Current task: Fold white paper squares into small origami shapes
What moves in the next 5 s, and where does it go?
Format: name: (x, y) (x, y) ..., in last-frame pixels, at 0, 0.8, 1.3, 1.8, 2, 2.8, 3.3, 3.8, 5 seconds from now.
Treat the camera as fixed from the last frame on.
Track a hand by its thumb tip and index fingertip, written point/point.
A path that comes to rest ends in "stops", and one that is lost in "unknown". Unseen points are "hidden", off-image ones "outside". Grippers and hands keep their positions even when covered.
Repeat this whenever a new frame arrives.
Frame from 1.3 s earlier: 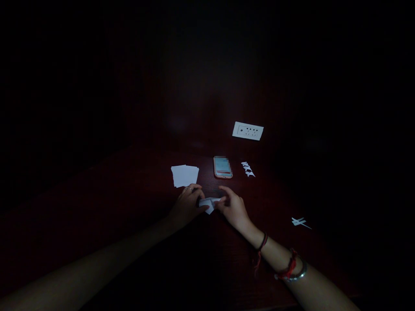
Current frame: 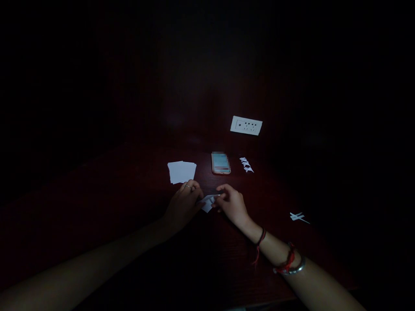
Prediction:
folded white paper square: (208, 203) (205, 203) (210, 194) (208, 186) (209, 187) (208, 185) (206, 182) (211, 188) (210, 181)
left hand: (202, 201)/(203, 199) (196, 199)/(202, 199) (201, 200)/(208, 195) (207, 198)/(205, 188) (204, 192)/(203, 186) (201, 189)/(201, 186) (201, 189)/(200, 187) (206, 191)/(207, 189) (204, 188)/(203, 184)
right hand: (217, 197)/(216, 192) (213, 200)/(209, 197) (217, 196)/(214, 191) (218, 194)/(212, 190) (219, 193)/(213, 188) (220, 193)/(214, 188) (218, 195)/(211, 190) (219, 195)/(212, 188) (221, 191)/(215, 183)

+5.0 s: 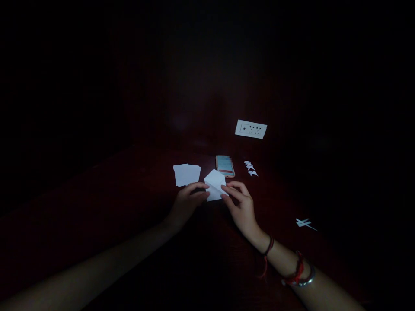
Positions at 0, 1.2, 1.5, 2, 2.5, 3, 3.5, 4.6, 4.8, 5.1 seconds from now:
folded white paper square: (215, 185) (217, 193) (216, 196) (213, 202) (211, 199) (213, 202) (213, 198) (217, 207) stops
left hand: (209, 192)/(208, 188) (214, 198)/(217, 195) (210, 196)/(215, 198) (210, 199)/(213, 202) (204, 192)/(206, 197) (205, 197)/(208, 197) (204, 195)/(209, 184) (205, 206)/(210, 207) (205, 207)/(210, 209) (206, 207)/(211, 210)
right hand: (226, 196)/(220, 187) (224, 198)/(219, 187) (225, 196)/(219, 188) (221, 201)/(218, 200) (224, 198)/(222, 193) (223, 203)/(220, 202) (221, 197)/(219, 201) (227, 197)/(223, 197) (225, 199)/(222, 198) (224, 202)/(220, 202)

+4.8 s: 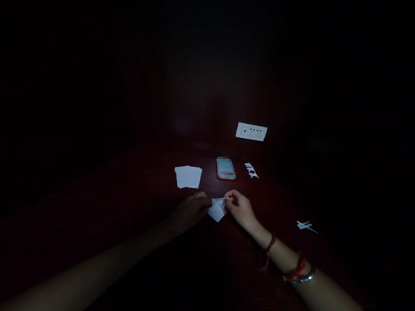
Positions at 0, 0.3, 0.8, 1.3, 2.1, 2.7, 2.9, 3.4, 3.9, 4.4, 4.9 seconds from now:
folded white paper square: (218, 209) (218, 209) (217, 208) (219, 211) (219, 210) (216, 203) (215, 201) (216, 199) (216, 199) (217, 200) (217, 202)
left hand: (207, 208)/(212, 210) (208, 208)/(213, 211) (214, 210)/(213, 210) (208, 216)/(216, 213) (206, 215)/(217, 209) (212, 203)/(212, 203) (212, 202)/(214, 201) (212, 200)/(217, 198) stops

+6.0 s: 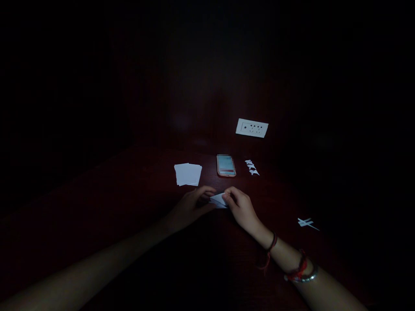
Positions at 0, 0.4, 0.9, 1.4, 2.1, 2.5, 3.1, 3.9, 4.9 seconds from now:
folded white paper square: (219, 200) (216, 211) (218, 214) (218, 215) (214, 212) stops
left hand: (215, 205)/(217, 193) (211, 208)/(214, 198) (211, 216)/(217, 215) (204, 221)/(218, 218) (193, 218)/(212, 213) (194, 217)/(213, 211) (196, 222)/(211, 219) (208, 218)/(214, 216) (203, 230)/(218, 220)
right hand: (226, 195)/(225, 201) (221, 205)/(219, 204) (224, 209)/(217, 211) (232, 213)/(218, 217) (229, 213)/(217, 212) (222, 212)/(211, 210) (219, 217)/(213, 212) (220, 219)/(215, 212) (219, 211)/(220, 209)

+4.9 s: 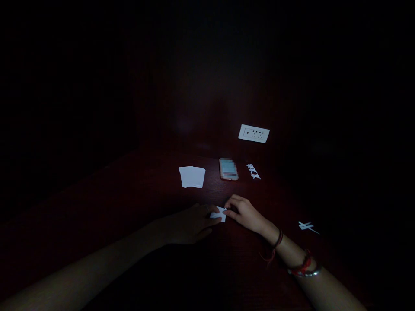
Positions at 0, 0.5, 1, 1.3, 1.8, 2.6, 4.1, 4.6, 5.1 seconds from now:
left hand: (211, 230)/(225, 221) (207, 226)/(220, 220) stops
right hand: (225, 213)/(226, 211) (225, 219)/(224, 222) (226, 218)/(222, 220) (226, 219)/(222, 221) (227, 221)/(223, 224) (229, 216)/(222, 218) (224, 219)/(220, 214) (223, 221)/(221, 218) (226, 216)/(222, 217)

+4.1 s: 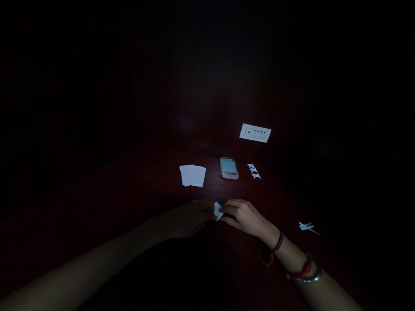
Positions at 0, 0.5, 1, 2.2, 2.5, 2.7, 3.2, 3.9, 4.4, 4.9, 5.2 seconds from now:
right hand: (223, 219)/(219, 214) (222, 221)/(220, 217) (225, 216)/(221, 217) (227, 211)/(226, 214) (227, 211)/(226, 213) (228, 212)/(227, 213) (227, 211)/(226, 212) (228, 219)/(220, 219) stops

